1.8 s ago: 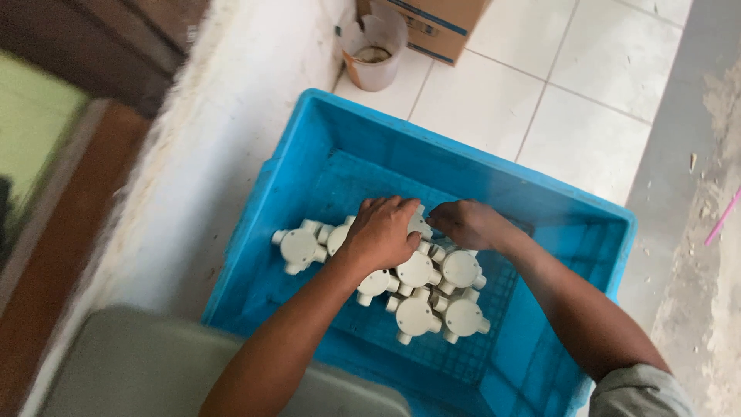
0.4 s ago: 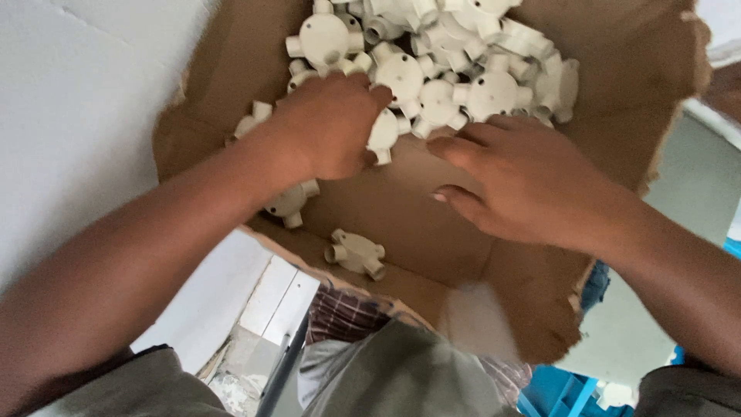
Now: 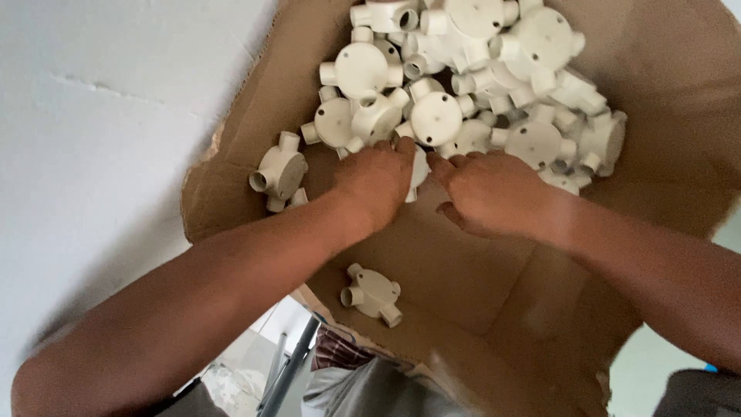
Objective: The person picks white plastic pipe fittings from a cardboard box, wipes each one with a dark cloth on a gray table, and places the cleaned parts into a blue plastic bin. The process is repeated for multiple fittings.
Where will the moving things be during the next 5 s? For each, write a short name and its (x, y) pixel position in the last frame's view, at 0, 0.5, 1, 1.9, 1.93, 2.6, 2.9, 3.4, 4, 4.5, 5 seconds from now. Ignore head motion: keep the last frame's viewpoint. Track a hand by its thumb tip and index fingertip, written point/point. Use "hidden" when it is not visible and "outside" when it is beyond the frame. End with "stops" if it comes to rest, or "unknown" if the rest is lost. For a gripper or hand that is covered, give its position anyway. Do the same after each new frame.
white round plastic pipe fitting: (410, 168) (412, 185) (406, 193) (710, 402) outside (639, 382) (594, 345) (595, 338) (596, 340) (598, 342) (593, 337)
dark blue cloth: hidden hidden hidden (572, 359) (572, 359) (572, 359) (572, 359) (604, 355) (591, 327) (622, 369) (601, 322)
left hand: (391, 179)/(393, 158) (393, 163)/(397, 160) (384, 191)/(382, 187) outside outside (613, 408)/(656, 364) (573, 370)/(609, 331) (569, 373)/(605, 322) (576, 365)/(604, 319) stops
right hand: (440, 207)/(441, 173) (449, 197)/(465, 195) (435, 206)/(447, 205) outside/(721, 398) outside/(732, 412) (652, 413)/(666, 386) (588, 379)/(634, 331) (616, 371)/(647, 364) (574, 347)/(601, 337) (622, 372)/(651, 367) (590, 345)/(599, 330)

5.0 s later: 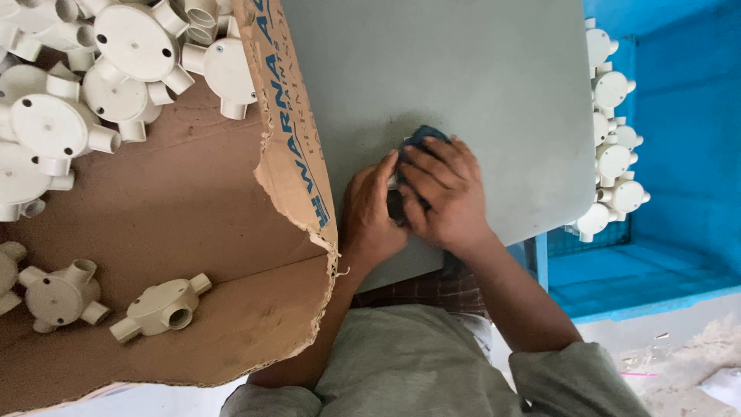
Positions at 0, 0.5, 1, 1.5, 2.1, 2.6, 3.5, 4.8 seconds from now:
dark blue cloth: (421, 151) (448, 169) (443, 165) (443, 171) (443, 174) (452, 152) (442, 172) (445, 166)
left hand: (419, 210)/(391, 149) (420, 215)/(397, 153) (418, 214)/(398, 154) (418, 212)/(394, 156) (419, 210)/(404, 157) (424, 213)/(407, 164) (412, 212)/(400, 160) (408, 213)/(395, 157)
right hand: (400, 187)/(399, 165) (433, 194)/(430, 180) (428, 200)/(424, 186) (429, 219)/(427, 211) (416, 218)/(417, 207) (434, 171)/(436, 159) (418, 207)/(418, 197) (417, 201)/(417, 187)

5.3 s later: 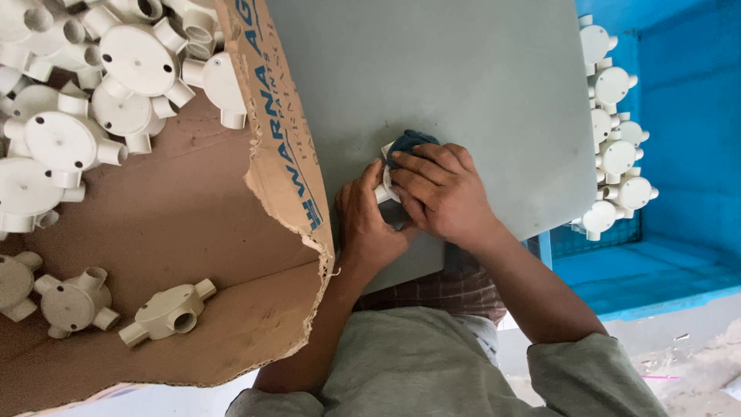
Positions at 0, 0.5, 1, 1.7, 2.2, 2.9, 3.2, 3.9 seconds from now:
white round plastic pipe fitting: (395, 174) (407, 180) (409, 176) (413, 179) (408, 198) (406, 203) (403, 200) (430, 194)
dark blue cloth: (412, 147) (435, 179) (434, 179) (446, 171) (434, 168) (423, 160) (422, 168) (465, 201)
left hand: (422, 218)/(379, 156) (415, 211)/(389, 159) (412, 211)/(391, 161) (428, 218)/(395, 162) (397, 204)/(401, 199) (415, 224)/(386, 187) (411, 219)/(396, 185) (428, 230)/(424, 181)
right hand: (392, 187)/(389, 172) (412, 215)/(412, 203) (404, 222)/(399, 210) (426, 209)/(421, 193) (419, 211)/(417, 197) (408, 211)/(394, 185) (417, 213)/(399, 200) (468, 163)/(476, 143)

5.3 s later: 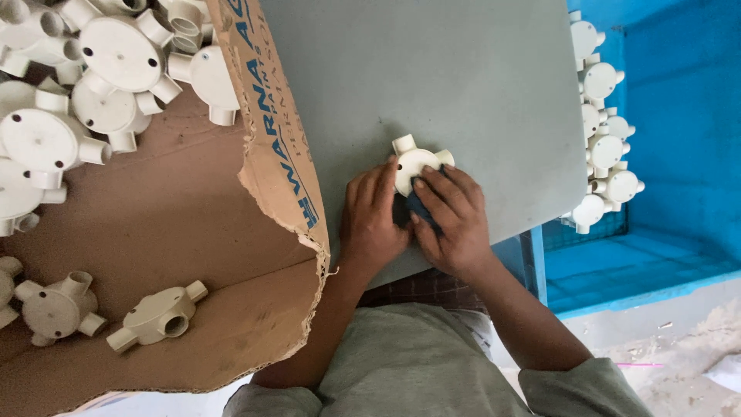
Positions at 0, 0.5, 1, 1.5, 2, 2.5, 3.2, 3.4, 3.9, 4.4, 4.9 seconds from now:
white round plastic pipe fitting: (417, 171) (411, 174) (414, 175) (414, 175) (415, 176) (417, 179) (409, 174) (401, 177) (405, 174) (407, 176) (400, 171)
dark blue cloth: (417, 206) (441, 184) (441, 187) (437, 175) (431, 167) (427, 192) (425, 193) (415, 166) (418, 201) (417, 188) (428, 178)
left hand: (419, 212)/(396, 160) (418, 213)/(397, 156) (417, 214)/(397, 156) (419, 215)/(394, 158) (418, 218)/(397, 174) (420, 218)/(400, 163) (430, 209)/(399, 154) (428, 209)/(400, 157) (414, 210)/(395, 162) (403, 210)/(401, 175) (414, 214)/(394, 179)
right hand: (414, 213)/(414, 184) (430, 164)/(432, 148) (438, 181)/(437, 164) (430, 173)/(424, 156) (429, 173)/(420, 151) (429, 200)/(421, 182) (420, 194)/(416, 179) (417, 163)/(411, 147) (422, 206)/(415, 190) (416, 198)/(413, 179) (425, 186)/(425, 166)

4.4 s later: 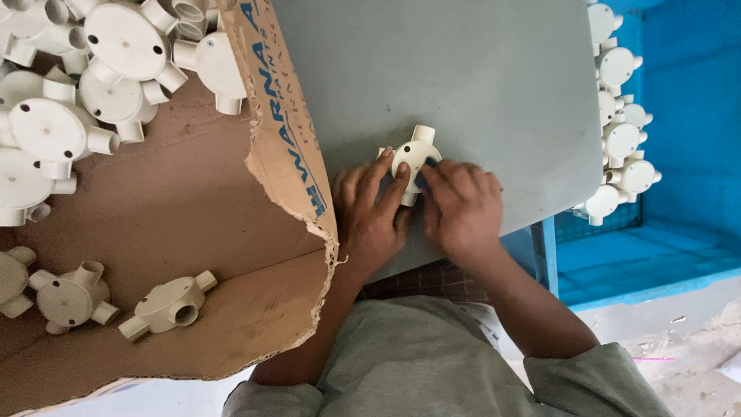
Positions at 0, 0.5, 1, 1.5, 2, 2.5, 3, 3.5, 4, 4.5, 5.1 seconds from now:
white round plastic pipe fitting: (416, 166) (409, 161) (410, 165) (403, 177) (406, 178) (406, 175) (403, 171) (401, 179) (402, 179) (399, 174) (393, 174)
dark blue cloth: (426, 177) (437, 167) (449, 158) (441, 179) (460, 193) (444, 176) (436, 173) (442, 185) (439, 208) (437, 197) (432, 185)
left hand: (412, 200)/(410, 165) (423, 204)/(403, 169) (425, 202)/(411, 162) (415, 197)/(402, 165) (417, 200)/(410, 163) (428, 210)/(421, 163) (417, 200)/(420, 165) (414, 197)/(411, 166) (414, 199)/(415, 170) (423, 205)/(417, 170) (413, 196)/(405, 158)
right hand: (425, 188)/(422, 168) (434, 175)/(434, 155) (441, 171)/(439, 150) (433, 200)/(429, 184) (450, 197)/(457, 182) (447, 186)/(438, 166) (432, 183)/(433, 178) (435, 201)/(437, 181) (429, 207)/(428, 195) (429, 203)/(425, 172) (435, 188)/(428, 177)

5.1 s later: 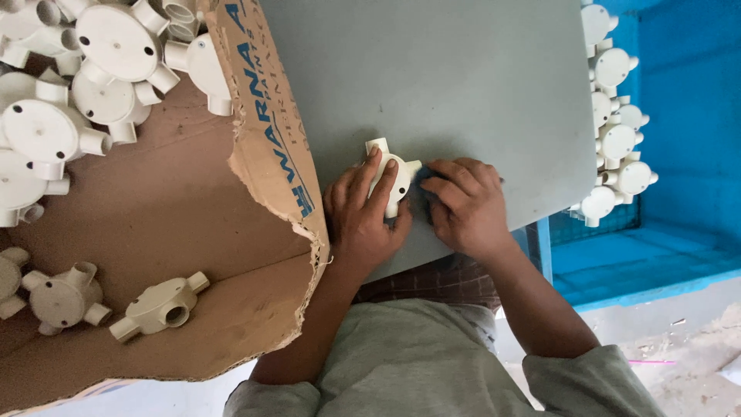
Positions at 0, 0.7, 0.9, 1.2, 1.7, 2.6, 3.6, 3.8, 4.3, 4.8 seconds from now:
white round plastic pipe fitting: (386, 178) (379, 178) (384, 184) (391, 191) (391, 181) (407, 198) (453, 200) (493, 198) (560, 180) (628, 169)
dark blue cloth: (425, 189) (411, 182) (416, 191) (438, 211) (425, 175) (451, 207) (472, 236) stops
left hand: (406, 200)/(397, 162) (398, 194)/(390, 159) (404, 202)/(396, 167) (405, 211)/(400, 173) (405, 221)/(412, 177) (432, 239)/(417, 202) (463, 251)/(448, 194) (502, 251)/(500, 181) (534, 233)/(581, 146) (580, 210)/(656, 136)
right hand: (428, 192)/(421, 182) (419, 186)/(403, 150) (420, 206)/(409, 173) (424, 178)/(421, 164) (428, 182)/(422, 155) (443, 174)/(435, 165) (483, 214)/(488, 183) (520, 215)/(533, 190) (580, 203)/(607, 183) (632, 200)/(669, 176)

